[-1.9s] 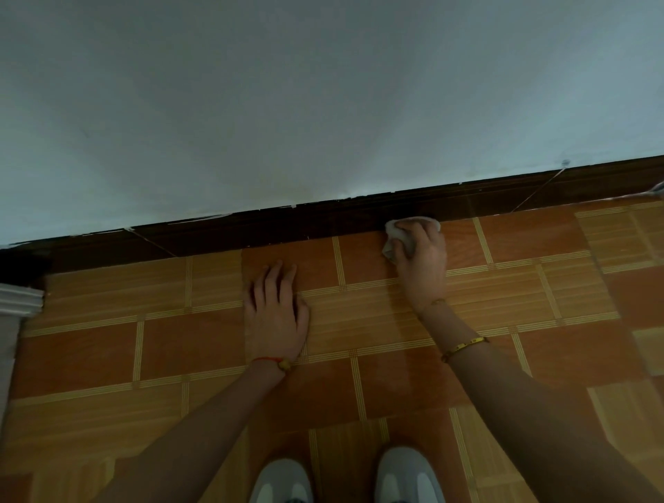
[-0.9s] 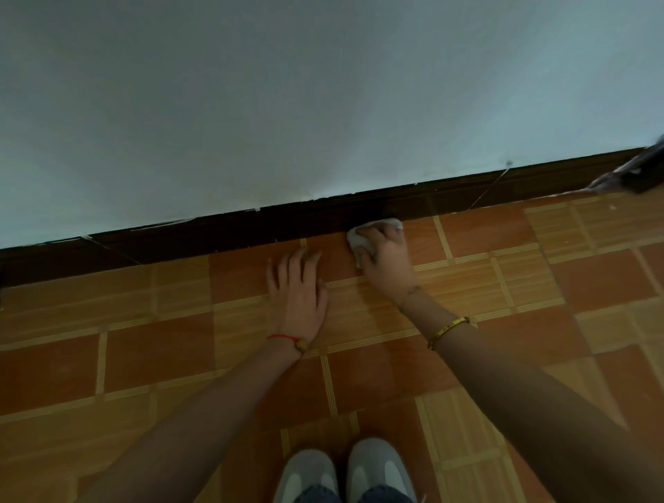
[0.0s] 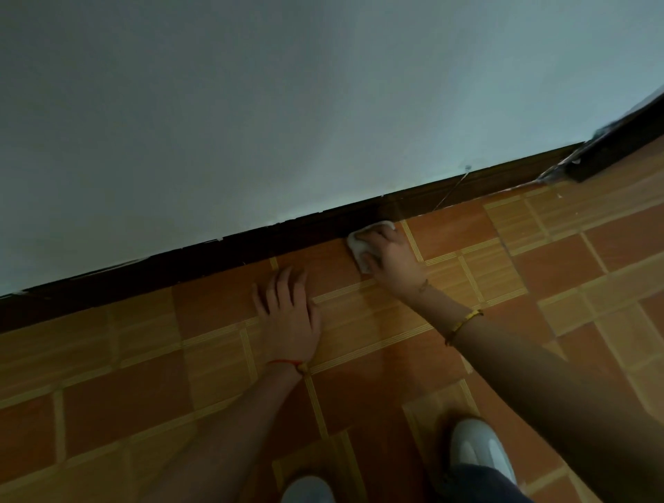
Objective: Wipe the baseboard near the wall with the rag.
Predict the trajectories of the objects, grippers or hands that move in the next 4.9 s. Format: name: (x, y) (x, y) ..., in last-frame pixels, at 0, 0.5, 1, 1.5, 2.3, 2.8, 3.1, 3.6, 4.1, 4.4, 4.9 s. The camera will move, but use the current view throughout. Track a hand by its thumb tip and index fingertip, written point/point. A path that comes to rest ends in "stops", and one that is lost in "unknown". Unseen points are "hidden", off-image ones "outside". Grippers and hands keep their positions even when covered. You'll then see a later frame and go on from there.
small gray rag: (366, 242) (359, 244) (425, 225) (377, 238) (373, 241) (402, 213) (425, 208) (340, 233) (401, 210) (327, 232) (354, 239)
left hand: (308, 300)/(300, 275) (308, 298)/(299, 274) (309, 298)/(299, 274) (330, 297)/(310, 275) (337, 286)/(320, 263) (337, 287)/(320, 263) (337, 286)/(319, 261) (338, 286)/(314, 266) (337, 285)/(320, 260) (338, 288)/(311, 265) (337, 287)/(319, 262)
right hand: (367, 257)/(363, 237) (358, 260)/(352, 240) (423, 236)/(421, 217) (376, 254)/(368, 236) (376, 257)/(365, 243) (394, 215)/(411, 196) (419, 209)/(435, 194) (334, 245)/(338, 224) (393, 218)/(406, 201) (326, 245)/(325, 227) (350, 250)/(353, 233)

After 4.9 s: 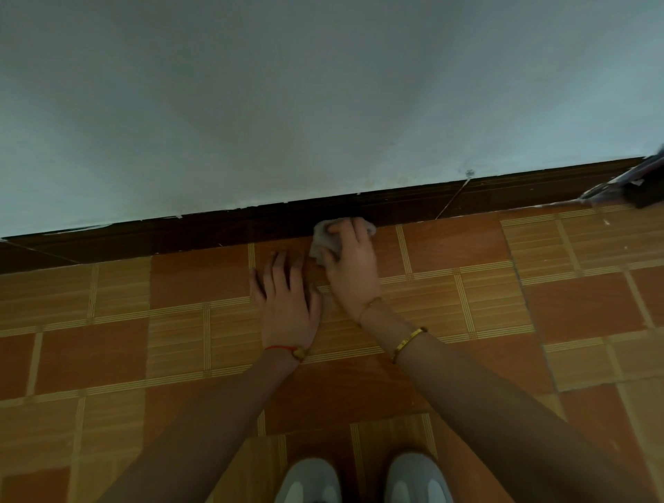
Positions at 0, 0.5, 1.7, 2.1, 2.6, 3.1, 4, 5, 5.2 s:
small gray rag: (334, 238) (450, 220) (450, 229) (434, 232) (441, 232) (483, 226) (506, 224) (474, 230) (573, 211)
left hand: (310, 285)/(298, 256) (308, 283)/(296, 255) (327, 281)/(326, 256) (374, 278)/(370, 252) (375, 279)/(370, 253) (375, 277)/(370, 251) (427, 289)/(415, 259) (432, 277)/(422, 251) (430, 276)/(421, 250)
right hand: (329, 249)/(334, 230) (446, 226)/(464, 214) (441, 235)/(450, 219) (434, 245)/(433, 225) (441, 251)/(439, 228) (478, 239)/(478, 220) (505, 246)/(499, 217) (474, 250)/(465, 231) (567, 219)/(583, 204)

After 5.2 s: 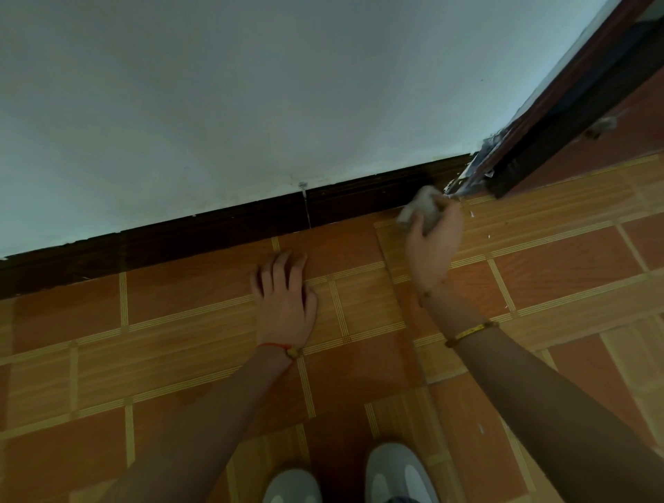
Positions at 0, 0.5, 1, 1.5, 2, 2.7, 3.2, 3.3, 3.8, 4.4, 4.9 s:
small gray rag: (423, 206) (353, 206) (334, 208) (367, 191) (442, 180) (419, 200) (371, 217) (352, 217) (390, 190) (370, 200) (346, 214)
right hand: (418, 214)/(431, 199) (349, 209)/(365, 189) (327, 215)/(340, 201) (359, 195)/(376, 178) (440, 193)/(458, 169) (419, 207)/(433, 188) (366, 224)/(381, 207) (346, 223)/(362, 208) (383, 192)/(402, 176) (365, 202)/(379, 189) (340, 224)/(345, 205)

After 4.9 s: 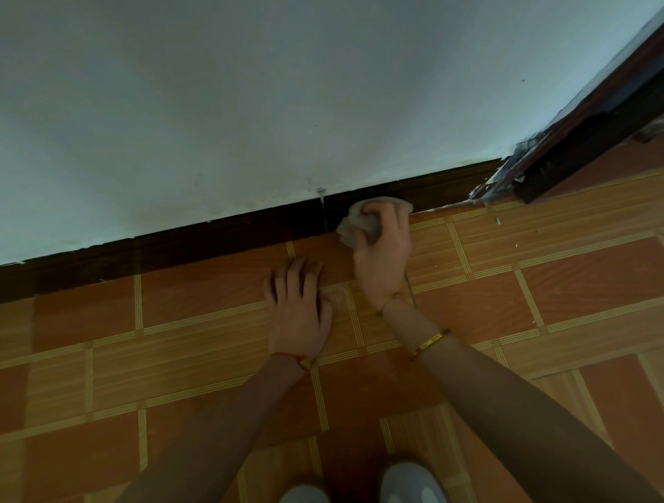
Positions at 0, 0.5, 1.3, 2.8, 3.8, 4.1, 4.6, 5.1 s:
small gray rag: (365, 221) (357, 233) (462, 195) (265, 239) (367, 223) (294, 249) (372, 230) (409, 215)
left hand: (322, 293)/(316, 264) (321, 292)/(316, 265) (321, 292)/(315, 264) (250, 321)/(236, 294) (249, 320)/(236, 294) (251, 320)/(236, 294) (249, 320)/(236, 294) (275, 305)/(266, 277)
right hand: (358, 231)/(364, 212) (353, 244)/(353, 224) (458, 197)/(476, 185) (264, 245)/(264, 227) (357, 228)/(366, 213) (291, 258)/(288, 242) (369, 233)/(375, 218) (407, 217)/(418, 202)

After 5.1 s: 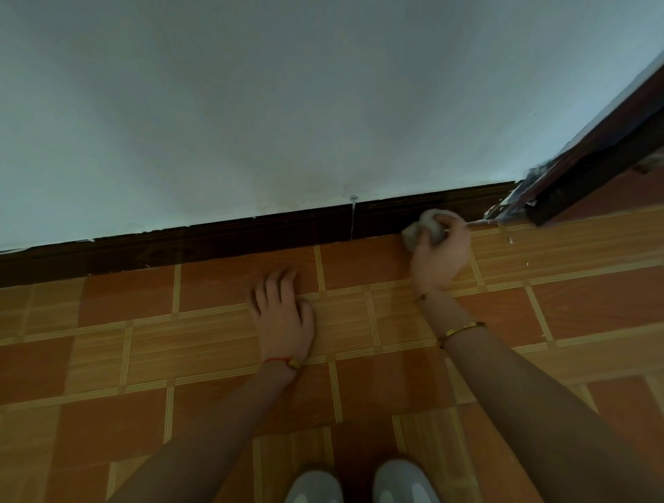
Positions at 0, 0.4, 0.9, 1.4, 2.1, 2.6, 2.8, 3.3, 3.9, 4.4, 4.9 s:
small gray rag: (428, 227) (393, 222) (463, 209) (483, 209) (463, 210) (443, 218) (490, 217) (452, 234) (360, 249) (361, 244) (300, 256)
left hand: (300, 300)/(293, 275) (352, 288)/(347, 262) (347, 290)/(344, 265) (347, 290)/(344, 265) (347, 290)/(343, 265) (347, 290)/(343, 264) (346, 290)/(343, 265) (346, 290)/(343, 265) (319, 306)/(318, 282) (260, 314)/(257, 289) (252, 315)/(246, 290)
right hand: (427, 229)/(437, 216) (392, 222)/(406, 208) (465, 206)/(481, 196) (483, 206)/(498, 196) (463, 209)/(478, 194) (435, 220)/(446, 208) (481, 223)/(489, 206) (441, 244)/(447, 226) (364, 268)/(356, 245) (359, 260)/(356, 242) (304, 274)/(295, 252)

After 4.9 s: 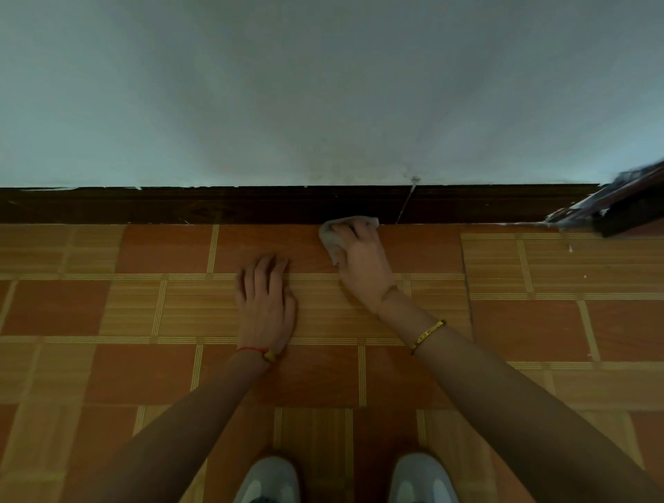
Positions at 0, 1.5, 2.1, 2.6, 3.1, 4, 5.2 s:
small gray rag: (341, 234) (321, 236) (312, 214) (341, 212) (417, 211) (357, 227) (346, 210)
left hand: (286, 287)/(282, 261) (281, 293)/(281, 262) (281, 293)/(282, 261) (281, 293)/(281, 262) (281, 293)/(281, 263) (281, 293)/(281, 262) (200, 302)/(194, 277)
right hand: (343, 254)/(337, 230) (322, 256)/(317, 237) (305, 214)/(321, 199) (336, 211)/(350, 199) (412, 208)/(433, 201) (352, 238)/(358, 221) (341, 206)/(358, 196)

